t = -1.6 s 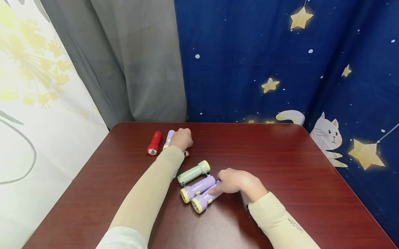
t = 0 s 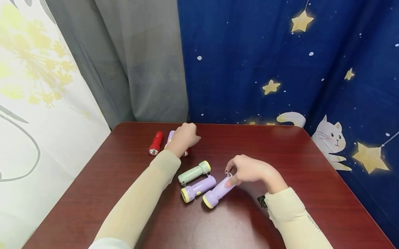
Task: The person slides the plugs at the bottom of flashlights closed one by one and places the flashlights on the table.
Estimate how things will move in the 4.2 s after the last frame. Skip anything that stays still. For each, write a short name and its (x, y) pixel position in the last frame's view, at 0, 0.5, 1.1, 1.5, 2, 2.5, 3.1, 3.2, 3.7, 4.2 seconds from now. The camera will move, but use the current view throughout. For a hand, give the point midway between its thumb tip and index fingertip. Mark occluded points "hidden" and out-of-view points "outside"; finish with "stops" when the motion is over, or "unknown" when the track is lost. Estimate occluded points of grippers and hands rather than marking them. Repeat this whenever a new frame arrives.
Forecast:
purple flashlight with yellow rim: (219, 192) (220, 180) (221, 159) (221, 154) (220, 151) (217, 150) stops
left hand: (193, 137) (211, 153) (223, 158) (223, 155) (220, 152) (217, 150) stops
right hand: (224, 182) (223, 170) (223, 155) (222, 149) (224, 144) (220, 141) stops

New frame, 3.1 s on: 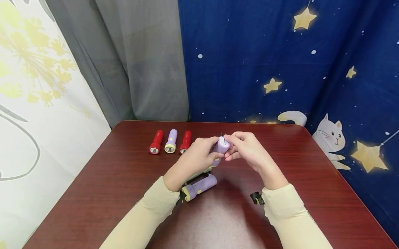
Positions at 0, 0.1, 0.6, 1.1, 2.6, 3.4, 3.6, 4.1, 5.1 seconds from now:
purple flashlight with yellow rim: (219, 150) (220, 150) (221, 150) (220, 150) (215, 142) (216, 141) (215, 141) (211, 136) (200, 144)
left hand: (219, 150) (220, 150) (221, 151) (222, 149) (213, 129) (215, 133) (215, 134) (210, 129) (200, 139)
right hand: (221, 141) (222, 142) (223, 142) (222, 143) (211, 149) (212, 150) (212, 151) (206, 160) (204, 188)

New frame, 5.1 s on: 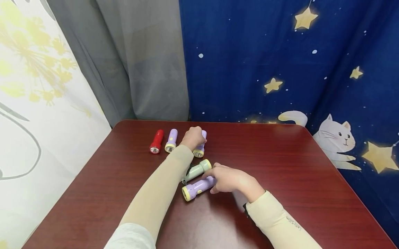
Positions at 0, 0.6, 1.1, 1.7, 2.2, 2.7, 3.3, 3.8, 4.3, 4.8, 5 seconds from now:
purple flashlight with yellow rim: (199, 187) (201, 187) (202, 190) (202, 189) (208, 185) (215, 163) (218, 154) (217, 146) (220, 142) (221, 139) (221, 139)
left hand: (200, 139) (199, 139) (200, 140) (197, 138) (199, 135) (210, 146) (219, 153) (218, 147) stops
right hand: (204, 188) (207, 188) (209, 190) (210, 189) (212, 179) (217, 155) (219, 141) (218, 135) stops

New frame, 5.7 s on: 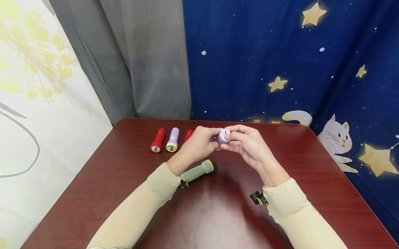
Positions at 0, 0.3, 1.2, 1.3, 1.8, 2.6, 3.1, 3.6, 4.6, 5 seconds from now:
purple flashlight with yellow rim: (223, 137) (223, 137) (215, 138) (216, 140) (220, 143) (218, 143) (217, 144) (217, 146) stops
left hand: (219, 141) (219, 141) (213, 127) (214, 129) (212, 140) (194, 174) stops
right hand: (223, 134) (222, 132) (213, 141) (214, 143) (217, 147) (214, 144) (214, 144) (214, 146) (217, 147) (218, 143)

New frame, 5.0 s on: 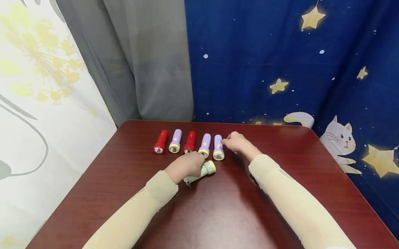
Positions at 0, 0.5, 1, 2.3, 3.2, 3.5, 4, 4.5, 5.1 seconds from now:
pale green flashlight: (200, 172) (201, 172) (212, 170) (217, 141) (215, 144) (216, 145) (216, 147) stops
left hand: (194, 172) (194, 173) (207, 172) (211, 137) (212, 138) (214, 139) (214, 140) (215, 142) (216, 144)
right hand: (220, 143) (225, 154) (217, 158) (215, 143) (213, 146) (214, 137) (212, 138) (212, 139) (212, 141)

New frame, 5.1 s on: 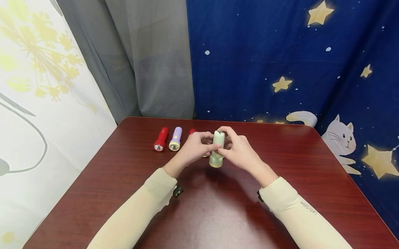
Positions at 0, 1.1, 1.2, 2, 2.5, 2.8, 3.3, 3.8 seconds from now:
pale green flashlight: (218, 149) (217, 148) (217, 148) (218, 143) (221, 141) (229, 138) (234, 141) (234, 145)
left hand: (217, 143) (216, 142) (215, 142) (216, 136) (214, 135) (212, 140) (211, 145) (210, 145)
right hand: (214, 141) (213, 141) (213, 141) (215, 136) (219, 134) (228, 131) (232, 135) (231, 141)

